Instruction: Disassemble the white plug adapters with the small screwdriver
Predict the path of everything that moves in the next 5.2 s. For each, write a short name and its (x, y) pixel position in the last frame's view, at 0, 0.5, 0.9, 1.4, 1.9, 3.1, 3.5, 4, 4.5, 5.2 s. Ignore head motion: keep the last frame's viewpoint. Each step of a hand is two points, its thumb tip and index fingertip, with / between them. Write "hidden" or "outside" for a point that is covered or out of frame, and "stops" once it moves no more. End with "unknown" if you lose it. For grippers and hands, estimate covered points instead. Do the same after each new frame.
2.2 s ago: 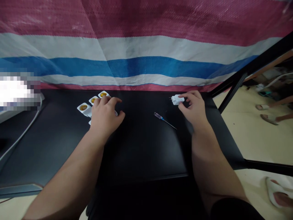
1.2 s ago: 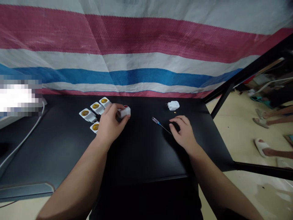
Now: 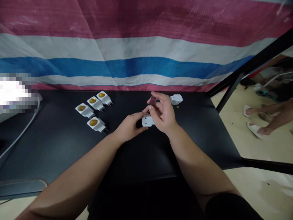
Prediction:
small screwdriver: (151, 105) (151, 108) (148, 113) (150, 114) (154, 116) (163, 105) (154, 110) (155, 108) (157, 110) (155, 112)
left hand: (148, 128)/(151, 116) (148, 128)/(151, 117) (148, 131)/(153, 120) (149, 132)/(152, 124) (149, 132)/(152, 124) (145, 126)/(150, 116) stops
right hand: (150, 108)/(151, 94) (147, 110)/(149, 104) (146, 116)/(143, 110) (153, 105)/(149, 111) (159, 104)/(149, 113) (175, 88)/(165, 98) (153, 105)/(155, 104) (156, 105)/(151, 99) (152, 106)/(156, 104) (152, 108)/(155, 104)

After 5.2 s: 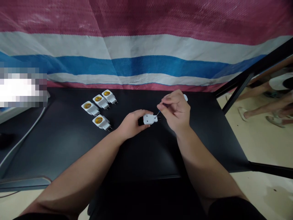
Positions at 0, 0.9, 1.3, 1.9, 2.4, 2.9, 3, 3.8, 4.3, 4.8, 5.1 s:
small screwdriver: (160, 110) (161, 110) (162, 108) (165, 108) (164, 107) (172, 102) (167, 106) (154, 113) (152, 117) (150, 118) (156, 113)
left hand: (149, 125)/(153, 114) (150, 125)/(153, 115) (150, 126)/(153, 115) (149, 126)/(153, 115) (150, 126)/(153, 115) (150, 126)/(154, 115) (150, 126)/(153, 115) (151, 126)/(152, 116) (151, 127)/(149, 123) (151, 127)/(149, 123) (151, 128)/(152, 122)
right hand: (158, 106)/(161, 103) (164, 102)/(163, 102) (165, 101)/(163, 102) (170, 94)/(161, 103) (170, 97)/(163, 104) (188, 86)/(172, 100) (180, 90)/(168, 102) (148, 113)/(153, 104) (153, 115)/(151, 110) (151, 117)/(150, 116) (160, 110)/(155, 111)

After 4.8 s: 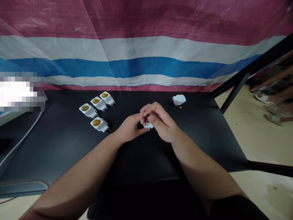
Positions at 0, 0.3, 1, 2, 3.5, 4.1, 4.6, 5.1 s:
white plug adapter: (148, 125) (148, 125) (148, 124) (146, 117) (146, 114) (144, 115) stops
small screwdriver: (148, 120) (153, 115) (151, 117) hidden (147, 126) hidden hidden hidden
left hand: (150, 128)/(147, 125) (150, 129)/(151, 124) (149, 130)/(149, 124) (141, 115)/(146, 112) (144, 122)/(146, 111) stops
right hand: (148, 119)/(148, 118) (157, 112)/(152, 113) (156, 108)/(150, 116) (154, 111)/(151, 107) (145, 121)/(146, 111) (145, 122)/(144, 113) (146, 124)/(147, 115) (147, 124)/(147, 115)

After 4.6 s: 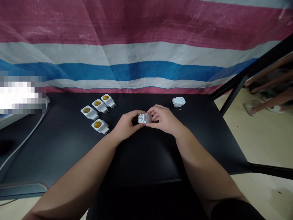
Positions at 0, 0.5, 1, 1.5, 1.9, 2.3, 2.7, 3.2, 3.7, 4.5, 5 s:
white plug adapter: (144, 119) (144, 118) (143, 118) (140, 114) (140, 116) (146, 123) stops
small screwdriver: hidden hidden hidden (155, 119) (160, 109) (158, 108) (156, 111) (154, 112) (154, 113) (154, 114) (157, 115)
left hand: (146, 124)/(147, 114) (145, 123)/(147, 114) (144, 124)/(144, 114) (143, 121)/(142, 110) (144, 122)/(143, 113) (149, 129)/(149, 119) (149, 131)/(151, 122) stops
right hand: (147, 125)/(147, 117) (147, 125)/(147, 117) (146, 124)/(146, 112) (157, 121)/(154, 118) (160, 109)/(158, 105) (158, 105)/(156, 97) (154, 111)/(150, 104) (151, 113)/(148, 106) (152, 114)/(150, 105) (154, 115)/(156, 109) (160, 109)/(162, 107)

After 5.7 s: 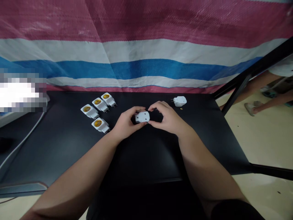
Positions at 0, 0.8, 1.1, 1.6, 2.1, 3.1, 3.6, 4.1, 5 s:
white plug adapter: (143, 117) (141, 116) (140, 114) (142, 114) (142, 115) (141, 112) (141, 112) (137, 109) (142, 112)
left hand: (147, 123)/(146, 109) (144, 120)/(142, 109) (142, 119)/(143, 108) (145, 120)/(143, 109) (145, 122)/(144, 109) (144, 116)/(141, 106) (146, 121)/(144, 109) (139, 108)/(136, 102) (145, 120)/(145, 107)
right hand: (151, 120)/(149, 112) (157, 115)/(153, 108) (160, 110)/(154, 104) (150, 116)/(144, 110) (151, 117)/(144, 111) (146, 119)/(152, 118) (148, 114)/(147, 114) (150, 124)/(150, 125) (149, 112)/(147, 112)

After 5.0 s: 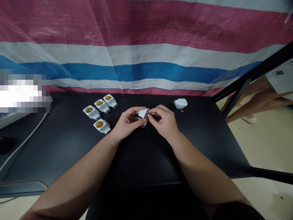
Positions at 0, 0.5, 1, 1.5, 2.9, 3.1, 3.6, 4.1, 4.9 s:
small brass contact piece: hidden (162, 112) (161, 114) (174, 113) (174, 113) (174, 113) (174, 113) (174, 113) hidden
left hand: (147, 122)/(146, 109) (143, 114)/(141, 106) (141, 113)/(138, 105) (141, 113)/(137, 105) (145, 119)/(144, 110) (145, 120)/(145, 111) (146, 121)/(146, 112) (143, 117)/(143, 108) (146, 119)/(144, 110)
right hand: (150, 114)/(148, 114) (162, 113)/(162, 114) (163, 115)/(160, 115) (147, 127)/(144, 130) (149, 115)/(147, 116) (149, 115)/(147, 117) (147, 117)/(148, 118) (144, 119)/(149, 116) (147, 115)/(149, 113)

